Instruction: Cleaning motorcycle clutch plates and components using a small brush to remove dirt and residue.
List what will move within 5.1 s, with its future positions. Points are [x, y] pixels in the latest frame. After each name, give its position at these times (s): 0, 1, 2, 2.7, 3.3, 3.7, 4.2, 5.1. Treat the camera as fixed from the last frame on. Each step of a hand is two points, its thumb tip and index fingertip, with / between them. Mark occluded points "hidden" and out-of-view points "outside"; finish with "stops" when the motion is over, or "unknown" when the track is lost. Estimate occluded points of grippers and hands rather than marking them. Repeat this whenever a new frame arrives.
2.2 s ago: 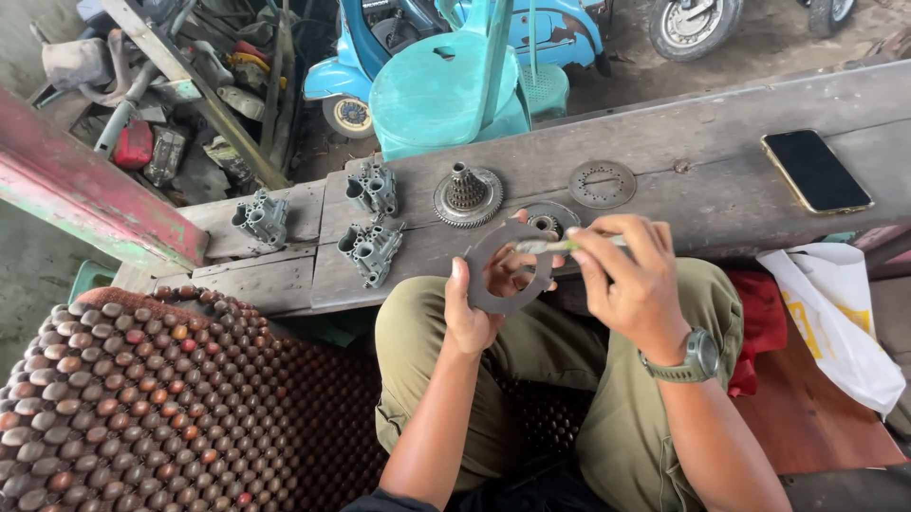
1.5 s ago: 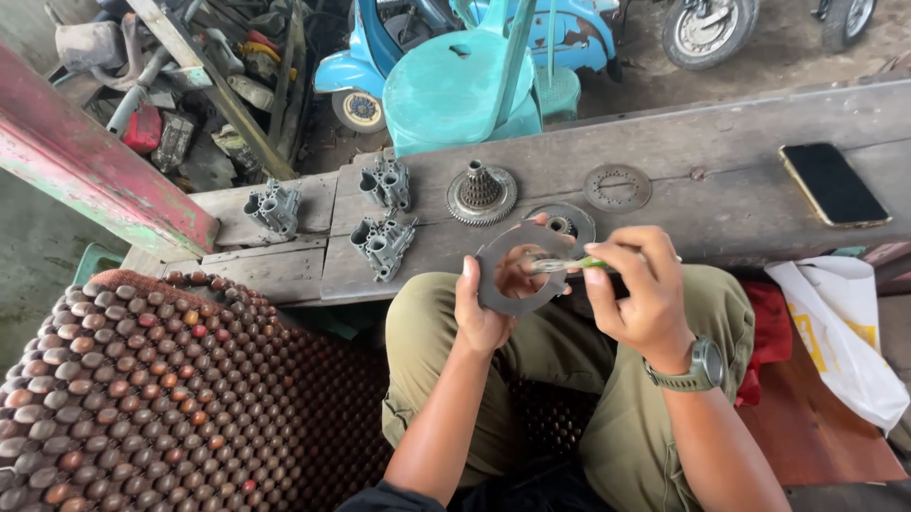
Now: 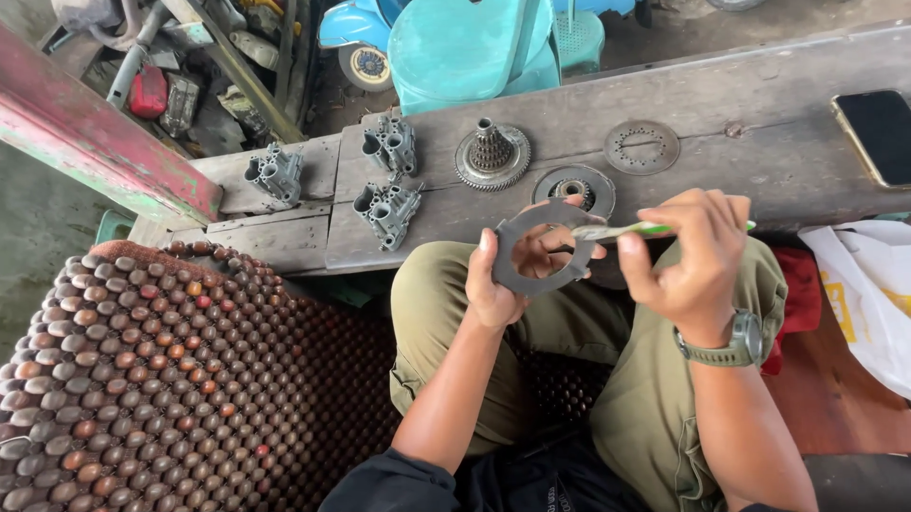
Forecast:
steel clutch plate ring: [544, 247] [545, 243] [567, 268] [570, 266] [560, 261] [565, 265] [559, 262] [557, 256]
green and white toothbrush: [648, 228] [653, 221] [633, 232] [661, 218] [652, 219] [638, 232] [647, 224] [630, 234]
left hand: [489, 231]/[559, 202] [494, 244]/[572, 194] [518, 256]/[605, 210] [533, 245]/[609, 229] [507, 239]/[589, 202] [521, 240]/[598, 214] [511, 236]/[586, 207] [500, 236]/[597, 215]
right hand: [629, 231]/[648, 220] [642, 220]/[655, 211] [619, 235]/[634, 213] [655, 218]/[684, 217] [633, 225]/[663, 227] [628, 238]/[654, 237] [640, 227]/[669, 230] [622, 241]/[649, 236]

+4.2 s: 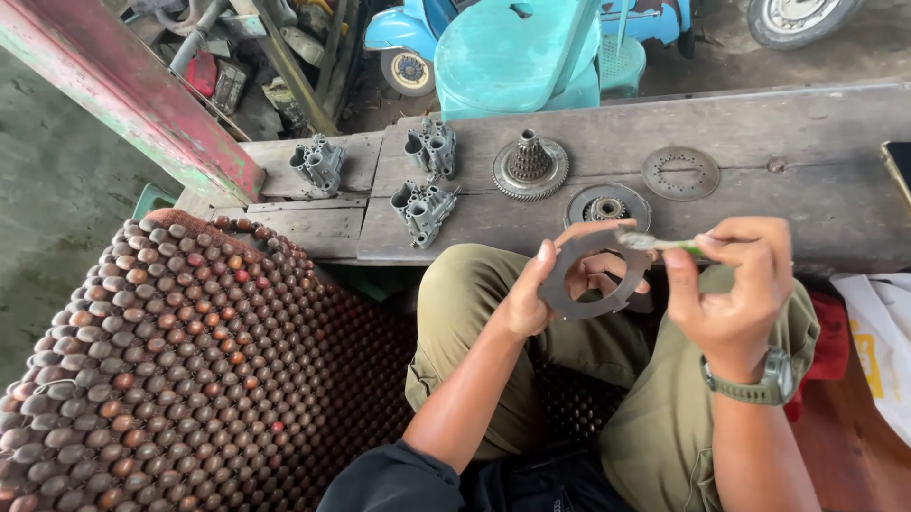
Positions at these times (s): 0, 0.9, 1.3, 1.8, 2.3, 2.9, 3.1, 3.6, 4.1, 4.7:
steel clutch plate ring: [594, 274] [591, 268] [587, 266] [585, 267] [594, 270] [591, 267] [592, 267] [590, 261] [588, 254] [596, 260]
green and white toothbrush: [688, 246] [669, 254] [682, 244] [679, 249] [667, 252] [695, 245] [675, 252] [665, 253] [688, 241] [697, 240]
left hand: [549, 243]/[626, 224] [539, 243]/[635, 233] [521, 245]/[620, 252] [514, 243]/[623, 270] [529, 244]/[641, 236] [528, 250]/[621, 240] [523, 250]/[634, 270] [521, 245]/[630, 266] [524, 235]/[623, 235] [533, 232]/[621, 240]
right hand: [679, 248]/[709, 254] [660, 260]/[687, 258] [679, 244]/[700, 245] [680, 252]/[702, 250] [675, 254]/[689, 249] [695, 244]/[707, 243] [676, 254]/[691, 246] [665, 254]/[681, 249] [689, 241]/[706, 238] [700, 240]/[715, 236]

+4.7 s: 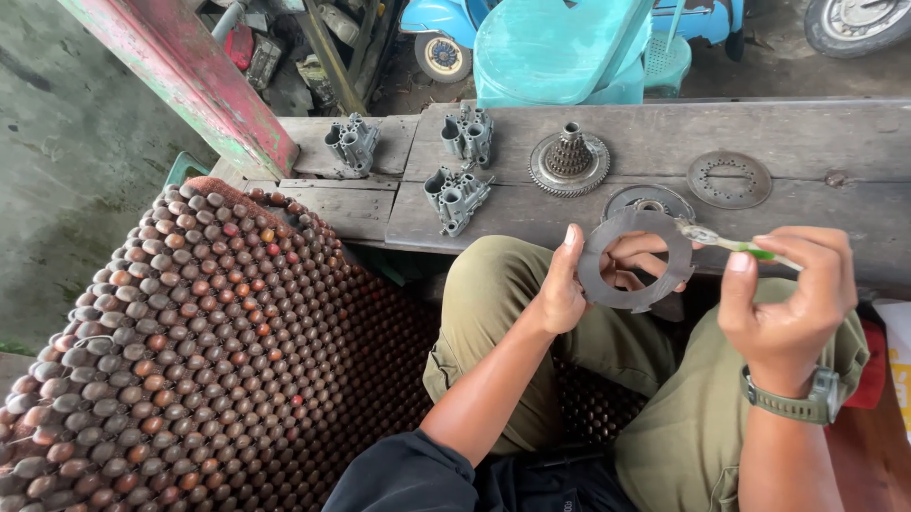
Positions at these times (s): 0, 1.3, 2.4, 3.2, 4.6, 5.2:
steel clutch plate ring: [635, 262] [648, 280] [647, 286] [648, 291] [633, 277] [625, 252]
green and white toothbrush: [747, 249] [722, 264] [737, 269] [753, 269] [734, 248] [722, 193]
left hand: [572, 228]/[662, 243] [614, 251]/[698, 244] [617, 273]/[699, 254] [616, 269]/[693, 254] [590, 240]/[672, 263] [566, 220]/[663, 212]
right hand: [751, 249]/[768, 247] [697, 268]/[735, 258] [713, 275]/[730, 273] [727, 275]/[746, 256] [694, 255]/[745, 246] [665, 233]/[713, 189]

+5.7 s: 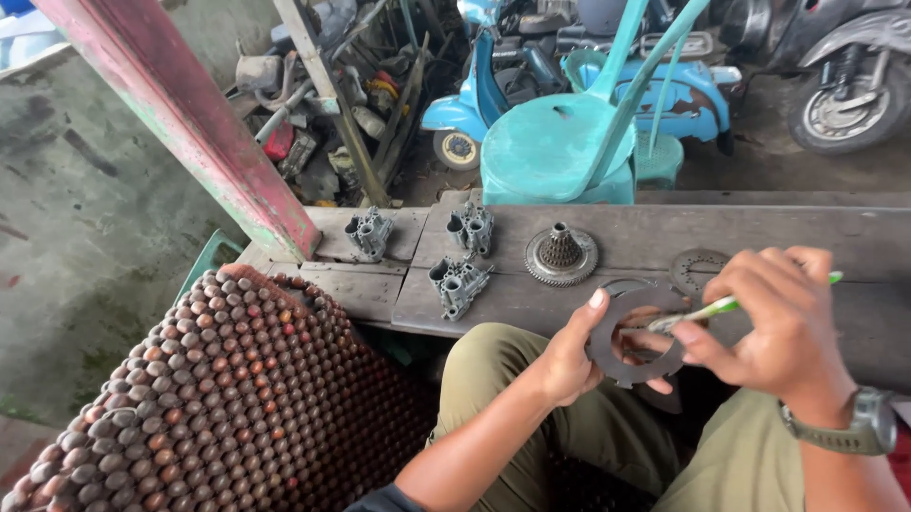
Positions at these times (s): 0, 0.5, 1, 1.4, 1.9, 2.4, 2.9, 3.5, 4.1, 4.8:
steel clutch plate ring: [642, 336] [638, 357] [642, 374] [643, 376] [669, 391] [593, 243] [550, 285] [538, 276] [545, 231] [525, 202]
green and white toothbrush: [720, 306] [699, 318] [690, 320] [708, 315] [750, 337] [882, 248] [712, 238] [622, 255] [665, 171] [648, 158]
left hand: [604, 288]/[680, 302] [598, 309]/[670, 323] [611, 321]/[689, 341] [611, 323]/[689, 366] [631, 328]/[727, 360] [531, 195]/[626, 183] [505, 246]/[573, 241] [498, 228]/[581, 247] [503, 180]/[581, 163] [484, 164]/[539, 147]
right hand: [674, 326]/[717, 313] [651, 333]/[690, 324] [643, 336]/[679, 325] [669, 319]/[697, 321] [735, 348]/[723, 321] [892, 258]/[862, 205] [716, 251]/[699, 214] [647, 276]/[630, 237] [668, 198]/[683, 168] [645, 180]/[661, 155]

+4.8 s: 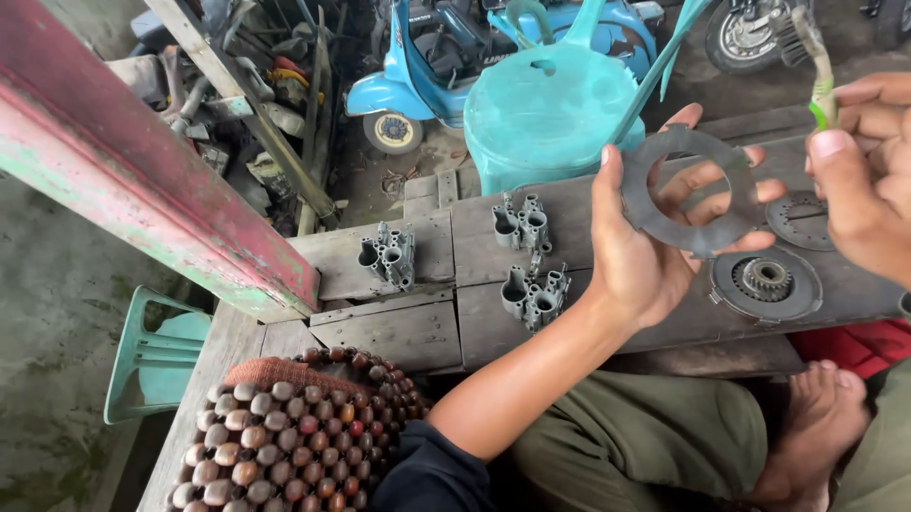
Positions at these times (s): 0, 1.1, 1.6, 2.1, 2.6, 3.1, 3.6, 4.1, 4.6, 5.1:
steel clutch plate ring: [690, 191] [527, 326] [436, 304] [464, 282] [622, 332] [819, 322] [756, 336] [755, 314] [771, 274] [778, 276]
green and white toothbrush: [821, 102] [770, 169] [768, 183] [820, 146] outside outside outside [899, 327] [822, 246] [842, 253]
left hand: [613, 148]/[699, 111] [490, 286]/[545, 290] [379, 275]/[459, 273] [394, 255]/[485, 249] [580, 291]/[651, 288] [770, 315]/[767, 254] [700, 343]/[759, 345] [712, 327]/[750, 324] [750, 259]/[716, 248] [746, 238]/[751, 231]
right hand: [823, 131]/[839, 96] [791, 191]/[780, 165] [783, 196]/[780, 175] [837, 164]/[831, 147] outside outside outside [903, 356]/[880, 334] [812, 275]/[822, 249] [822, 266]/[819, 251]

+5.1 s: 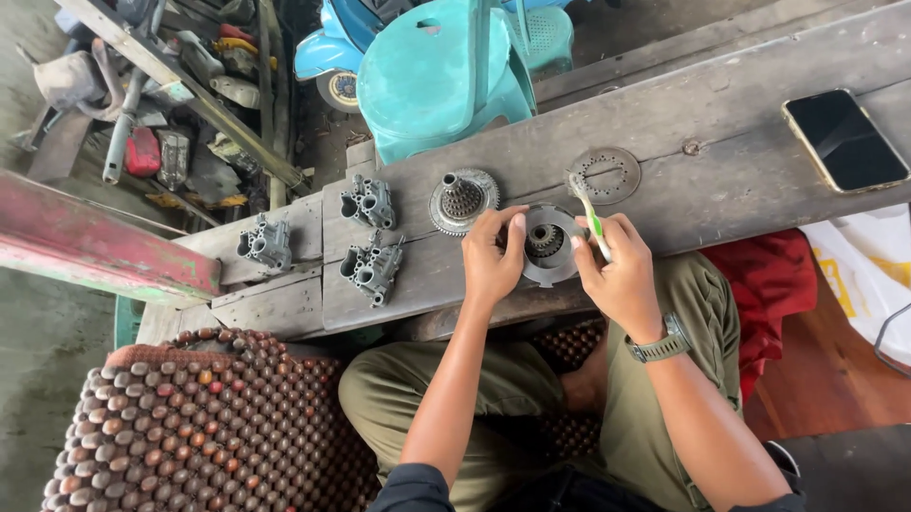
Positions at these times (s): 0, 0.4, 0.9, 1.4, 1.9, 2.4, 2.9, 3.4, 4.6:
steel clutch plate ring: [545, 246] [552, 243] [551, 241] [545, 241] [509, 228] [512, 226] [520, 231] [521, 236] [517, 240]
green and white toothbrush: [594, 222] [595, 225] [585, 237] [584, 231] [580, 238] [586, 237] [576, 241] [570, 239] [593, 235]
left hand: [516, 217]/[526, 208] [582, 300]/[543, 200] [577, 279]/[524, 197] [572, 273]/[505, 209] [537, 250]/[458, 195] [526, 249]/[478, 199] [526, 249]/[506, 226] [527, 250]/[511, 223] [509, 243]/[511, 233]
right hand: [580, 235]/[576, 222] [582, 234]/[583, 225] [599, 250]/[596, 238] [607, 249]/[597, 241] [599, 253]/[590, 240] [602, 249]/[592, 238] [595, 250]/[590, 242] [587, 252]/[583, 247] [615, 242]/[607, 234]

